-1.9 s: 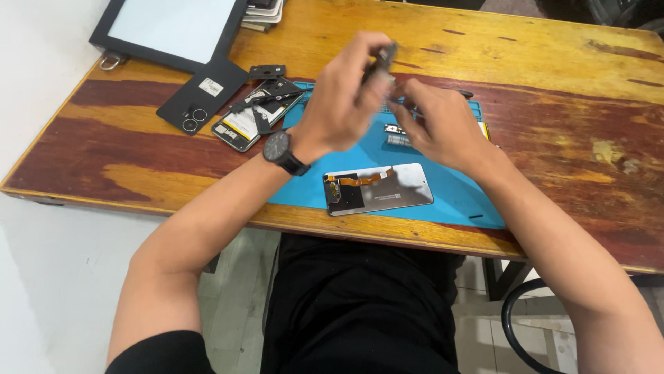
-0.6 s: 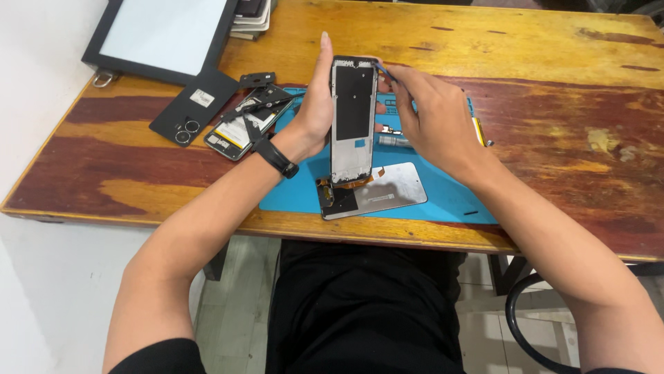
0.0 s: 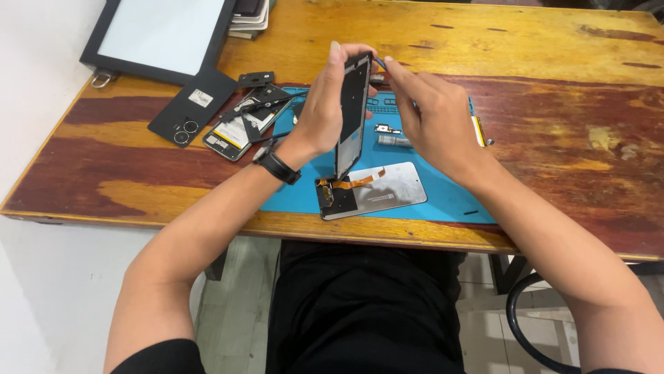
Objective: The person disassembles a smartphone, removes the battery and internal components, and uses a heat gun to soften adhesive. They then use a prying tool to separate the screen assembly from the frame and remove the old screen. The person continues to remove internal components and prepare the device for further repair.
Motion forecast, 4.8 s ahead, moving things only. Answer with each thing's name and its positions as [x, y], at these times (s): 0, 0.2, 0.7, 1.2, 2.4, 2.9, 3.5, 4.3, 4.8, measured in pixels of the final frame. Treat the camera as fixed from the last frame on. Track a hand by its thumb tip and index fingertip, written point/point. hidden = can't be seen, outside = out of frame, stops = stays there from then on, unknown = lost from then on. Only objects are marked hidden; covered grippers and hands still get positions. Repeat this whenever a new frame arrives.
left hand: [332, 51]/[375, 54] [335, 57]/[374, 54] [351, 74]/[375, 51] [356, 74]/[374, 50] [338, 56]/[359, 42] [327, 45]/[359, 39] [340, 57]/[371, 47] [338, 51]/[364, 47] [358, 59]/[372, 52]
right hand: [395, 86]/[387, 57] [392, 89]/[383, 57] [392, 89]/[381, 56] [395, 89]/[382, 50] [385, 105]/[367, 70] [388, 89]/[381, 53] [391, 78]/[385, 47] [392, 80]/[385, 53] [391, 80]/[383, 53]

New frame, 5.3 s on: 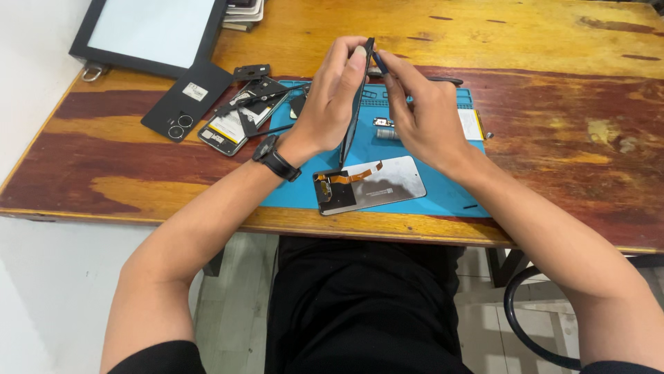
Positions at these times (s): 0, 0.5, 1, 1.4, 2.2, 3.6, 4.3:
black smartphone mid-frame: [356, 104] [354, 99] [353, 99] [353, 98] [348, 99] [351, 98] [347, 94]
thin blue pry tool: [382, 65] [377, 70] [374, 70] [374, 77] [369, 88] stops
left hand: [357, 55]/[369, 44] [353, 49]/[366, 45] [352, 48]/[365, 44] [348, 47]/[364, 44] [336, 41]/[356, 43] [341, 43]/[360, 49] [330, 41]/[355, 42]
right hand: [388, 75]/[380, 48] [383, 84]/[376, 59] [381, 86]/[373, 60] [380, 89]/[371, 62] [374, 97]/[365, 75] [375, 95]/[369, 80] [374, 97]/[370, 82]

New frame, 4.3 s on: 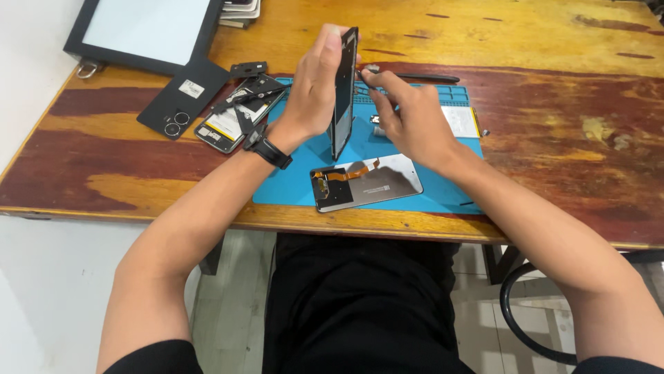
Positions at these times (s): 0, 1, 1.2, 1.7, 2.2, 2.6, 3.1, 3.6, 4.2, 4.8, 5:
black smartphone mid-frame: [344, 95] [342, 96] [338, 94] [336, 92] [335, 90] [332, 89] [328, 87] [334, 88] [345, 92] [334, 90] [346, 95]
thin blue pry tool: [367, 84] [370, 97] [372, 116] [373, 119] [371, 119] [366, 123] [365, 128] [364, 128] [370, 90] [362, 112] [375, 72]
left hand: [329, 42]/[353, 44] [321, 40]/[353, 47] [309, 30]/[349, 55] [305, 29]/[347, 53] [308, 33]/[343, 38] [303, 30]/[342, 41] [299, 23]/[338, 40] [317, 30]/[339, 44] [331, 41]/[354, 65] [312, 30]/[343, 67] [337, 56]/[352, 71]
right hand: [372, 97]/[367, 83] [371, 105]/[364, 89] [370, 123]/[358, 108] [372, 125]/[361, 112] [371, 127]/[361, 115] [369, 132]/[359, 121] [363, 133]/[354, 123] [363, 134]/[352, 124] [371, 100]/[368, 88] [362, 119]/[351, 105] [381, 77]/[377, 68]

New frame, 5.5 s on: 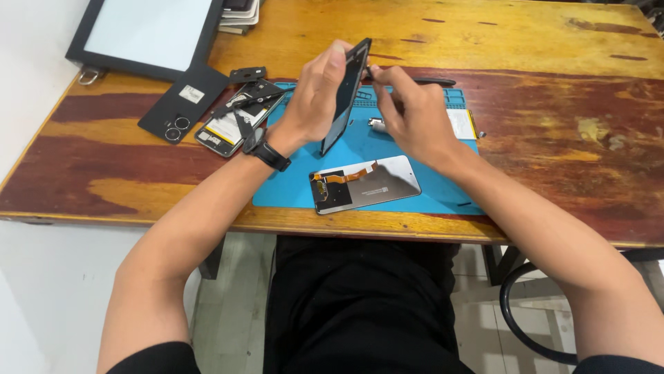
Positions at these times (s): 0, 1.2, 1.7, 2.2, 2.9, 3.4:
black smartphone mid-frame: [345, 97] [344, 102] [337, 89] stops
thin blue pry tool: [373, 79] [363, 137] [368, 140] [369, 132] stops
left hand: [333, 56]/[356, 71] [328, 56]/[362, 70] [312, 24]/[367, 60] [310, 33]/[352, 51] stops
right hand: [379, 93]/[378, 83] [362, 142]/[352, 132] [371, 147]/[356, 138] [369, 140]/[358, 130] [366, 139]/[354, 128] [366, 140]/[352, 129]

